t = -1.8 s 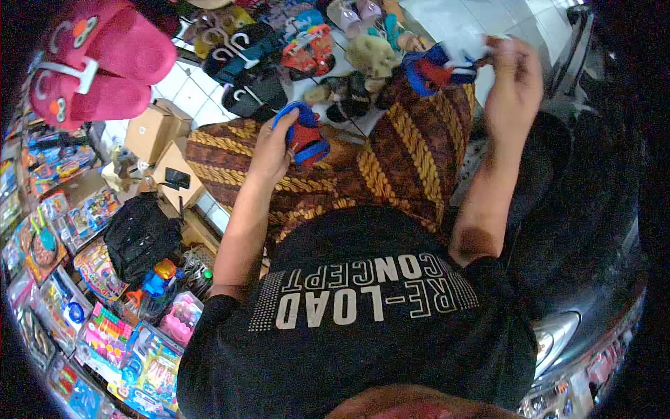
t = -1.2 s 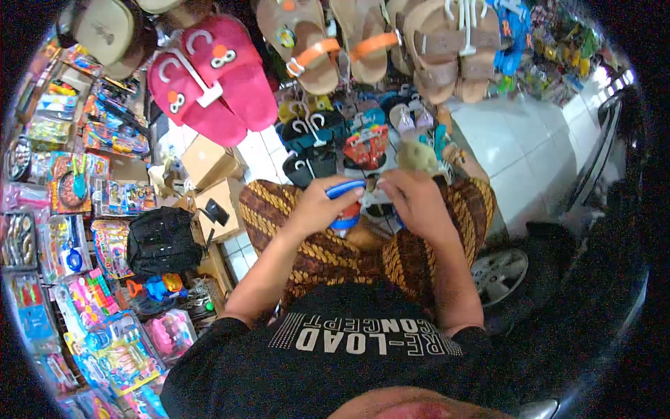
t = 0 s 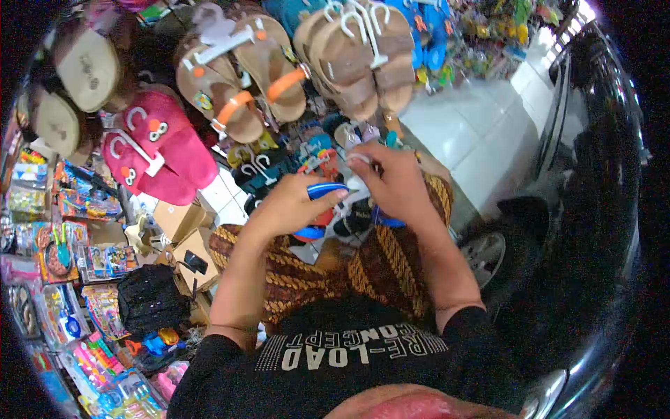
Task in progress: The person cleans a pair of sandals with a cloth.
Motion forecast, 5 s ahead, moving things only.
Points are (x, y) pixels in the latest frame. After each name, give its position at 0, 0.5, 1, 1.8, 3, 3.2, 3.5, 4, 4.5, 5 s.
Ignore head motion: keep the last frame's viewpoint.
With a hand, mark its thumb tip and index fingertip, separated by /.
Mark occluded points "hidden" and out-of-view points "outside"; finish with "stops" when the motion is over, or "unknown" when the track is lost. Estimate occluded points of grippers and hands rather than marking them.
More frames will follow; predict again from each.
blue and red child's sandal: (319, 209) (316, 237) (324, 224) (345, 194) (314, 154) (309, 152) (307, 147) (298, 138) (298, 128) (298, 117)
blue and red child's sandal: (387, 215) (384, 247) (387, 237) (380, 192) (349, 140) (344, 136) (336, 135) (322, 127) hidden hidden
white plastic sandal hanger: (356, 186) (362, 216) (357, 212) (358, 182) (333, 123) (330, 128) (327, 120) hidden hidden hidden
left hand: (342, 196)/(329, 201) (322, 221)/(324, 204) (325, 210)/(327, 204) (318, 210)/(313, 193) (342, 128)/(335, 127) (336, 123)/(329, 122) (333, 121)/(321, 111) (313, 116)/(308, 101) (304, 111)/(293, 100) (350, 265)/(345, 253)
right hand: (351, 168)/(354, 159) (367, 188)/(370, 183) (354, 190)/(358, 177) (361, 171)/(367, 166) (348, 144)/(355, 126) (347, 141)/(354, 126) (349, 137)/(356, 128) (349, 139)/(353, 136) (349, 149)/(349, 148) (434, 135)/(438, 143)

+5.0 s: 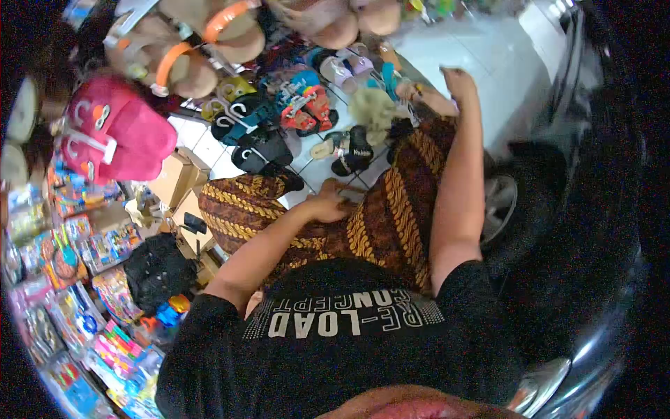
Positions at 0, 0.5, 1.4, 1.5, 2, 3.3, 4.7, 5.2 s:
beige cloth: (374, 110) (374, 110) (359, 109) (356, 115) (369, 136) (342, 199) (337, 183) (327, 167)
teal scrub brush: hidden hidden hidden hidden hidden (355, 193) (366, 225) (356, 186)
bunch of white plastic hangers: hidden hidden hidden hidden hidden (437, 191) (437, 139) (421, 82)
low wooden stool: (337, 195) (342, 193) (340, 189) (340, 189) (340, 197) (329, 213) stops
left hand: (347, 213)/(341, 200) (347, 205)/(340, 202) (356, 211)/(350, 208) (356, 212)/(350, 208) (343, 197)/(337, 196) (329, 178)/(345, 180) (322, 164)/(332, 167) (319, 153)/(329, 157)
right hand: (436, 66)/(441, 76) (421, 89)/(425, 93) (359, 116)/(363, 120) (357, 117)/(361, 119) (367, 119)/(371, 115) (486, 155)/(485, 153) (422, 145)/(425, 142) (414, 92)/(415, 97)

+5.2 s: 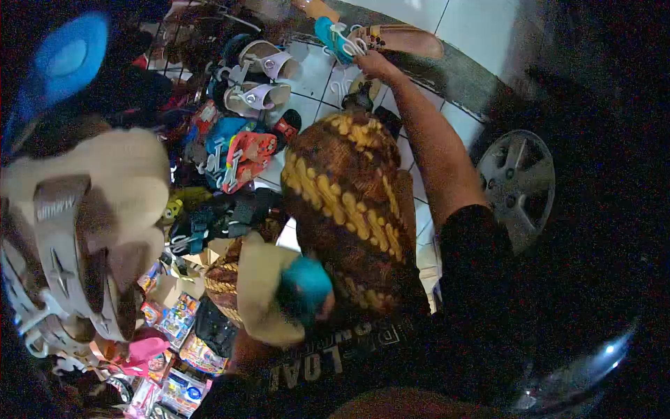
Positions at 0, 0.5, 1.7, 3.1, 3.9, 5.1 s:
beige cloth: (267, 291) (286, 232) (375, 78) stops
teal scrub brush: (305, 287) (299, 239) (312, 104) stops
bunch of white plastic hangers: (351, 46) (301, 209) hidden (301, 58) (246, 320) (253, 243)
black Nakata slide sandal: (333, 163) (333, 163) (333, 163) (291, 192) (247, 279) (276, 263)
black Nakata slide sandal: hidden (333, 145) (333, 145) (278, 183) (290, 280) (312, 231)
left hand: (261, 258)/(273, 251) (266, 211)/(282, 200) (307, 148)/(302, 143) (272, 203)/(272, 186) (211, 292)/(217, 274) (253, 282)/(241, 263)
right hand: (353, 54)/(359, 57) (394, 133)/(397, 100) (340, 74)/(350, 59) (326, 64)/(338, 62) (297, 297)/(272, 253) (274, 207)/(266, 216)

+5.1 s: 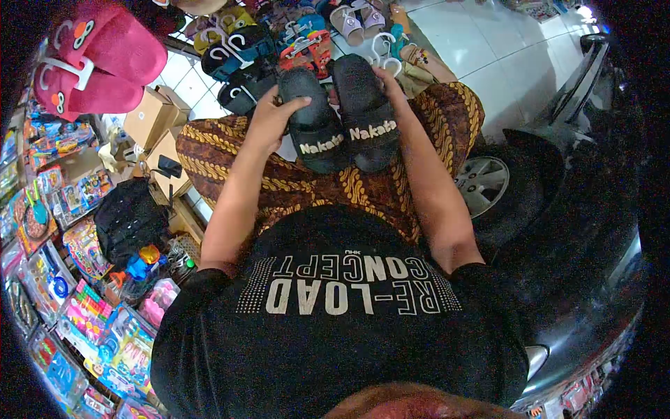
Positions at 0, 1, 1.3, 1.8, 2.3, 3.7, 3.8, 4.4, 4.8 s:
beige cloth: (416, 76) (416, 76) (416, 76) hidden hidden (416, 77) (420, 82) (459, 84) (341, 149)
bunch of white plastic hangers: (385, 54) (366, 63) (374, 65) (364, 55) (368, 65) (327, 76) (327, 72) (238, 100) (255, 86)
black Nakata slide sandal: (312, 120) (317, 153) (311, 159) (317, 162) (315, 158) (304, 156) (303, 150) (235, 169) (244, 165)
black Nakata slide sandal: (365, 113) (358, 130) (353, 133) (361, 137) (357, 135) (328, 145) (332, 144) (258, 150) (263, 150)
left hand: (308, 103)/(301, 86) (338, 95)/(319, 87) (334, 101)/(313, 92) (353, 114)/(330, 97) (339, 104)/(322, 92) (317, 99)/(324, 90) (324, 99)/(325, 93) (218, 116)/(225, 110) (245, 113)/(250, 104)
right hand: (369, 68)/(341, 76) (356, 84)/(350, 90) (383, 65)/(360, 79) (370, 72)/(368, 64) (371, 77)/(371, 65) (431, 74)/(435, 74) (447, 85)/(443, 79) (459, 62)/(456, 58) (324, 143)/(335, 135)

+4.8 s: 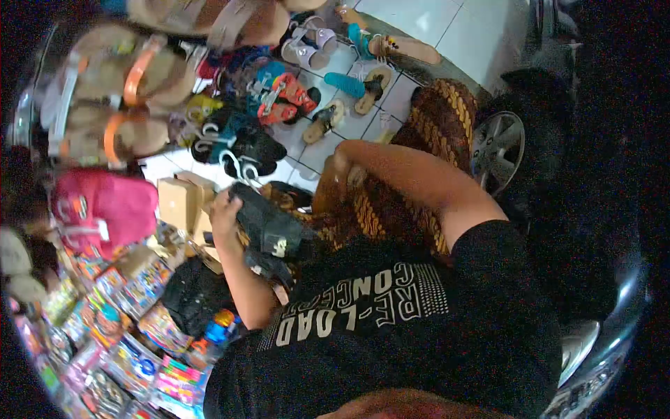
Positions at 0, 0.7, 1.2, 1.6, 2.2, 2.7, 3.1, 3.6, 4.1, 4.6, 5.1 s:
beige cloth: (354, 178) (344, 169) (370, 86) (311, 133) (321, 142) (298, 171) (329, 168) (323, 164) (322, 183) (329, 182) (297, 151)
bunch of white plastic hangers: (239, 171) (267, 136) (246, 123) (258, 117) (244, 134) (243, 141) (245, 139) (245, 144) (241, 138) (240, 138) (238, 120)
black Nakata slide sandal: (264, 239) (246, 216) (262, 212) (271, 216) (272, 223) (267, 231) (269, 230) (274, 226) (272, 225) (259, 230) (261, 229)
black Nakata slide sandal: (274, 220) (273, 195) (295, 171) (306, 175) (298, 182) (287, 190) (290, 187) (293, 182) (285, 179) (285, 200) (288, 201)
low wooden stool: (330, 191) (317, 185) hidden hidden hidden hidden hidden hidden hidden hidden hidden
left hand: (240, 200)/(244, 187) (253, 158)/(252, 150) (261, 144)/(255, 154) (274, 144)/(265, 158) (260, 162)/(261, 165) (267, 177)/(264, 163) (265, 177)/(265, 165) (260, 169)/(263, 172) (263, 158)/(254, 176) (237, 160)/(256, 147) (242, 145)/(264, 148)
right hand: (331, 186)/(340, 170) (320, 161)/(320, 146) (369, 57)/(364, 65) (307, 126)/(293, 106) (338, 114)/(329, 108) (308, 202)/(276, 184) (318, 168)/(298, 154) (325, 190)/(308, 175) (313, 211)/(302, 165) (320, 230)/(296, 178) (253, 181)/(251, 144)

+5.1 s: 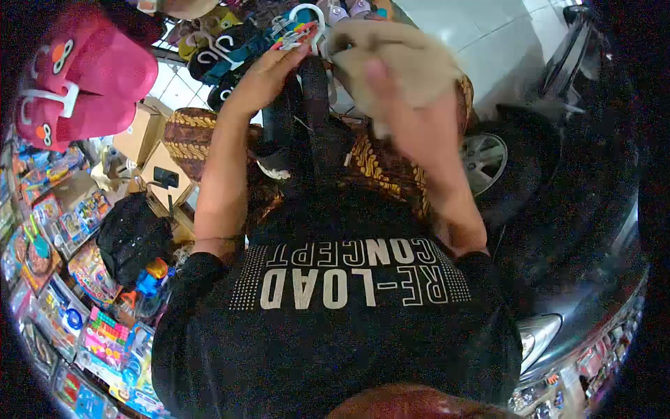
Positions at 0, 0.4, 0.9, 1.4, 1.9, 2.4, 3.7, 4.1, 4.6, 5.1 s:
beige cloth: (396, 68) (325, 120) (327, 95) (375, 84) (379, 114) (358, 136) (376, 129) (372, 128) (316, 117) (342, 89)
bunch of white plastic hangers: (308, 26) (296, 50) (295, 38) (299, 33) (297, 43) (278, 47) (276, 71) stops
black Nakata slide sandal: (276, 147) (272, 156) (276, 152) (275, 156) (270, 158) (267, 161) (272, 159) stops
black Nakata slide sandal: (319, 124) (296, 155) (309, 161) (306, 127) (300, 128) (288, 123) (306, 117) (307, 116) (288, 111) (309, 118)
left hand: (303, 49)/(313, 65) (281, 76)/(287, 71) (285, 75)/(293, 62) (282, 60)/(295, 60) (280, 61)/(299, 68) (247, 61)/(288, 57) (275, 97)/(281, 89) (277, 98)/(284, 88) stops
right hand: (362, 67)/(363, 39) (347, 172)/(307, 144) (329, 140)/(300, 97) (355, 86)/(344, 71) (366, 113)/(354, 101) (328, 124)/(333, 138) (352, 167)/(348, 149) (358, 171)/(350, 159) (316, 137)/(313, 112) (349, 96)/(346, 76)

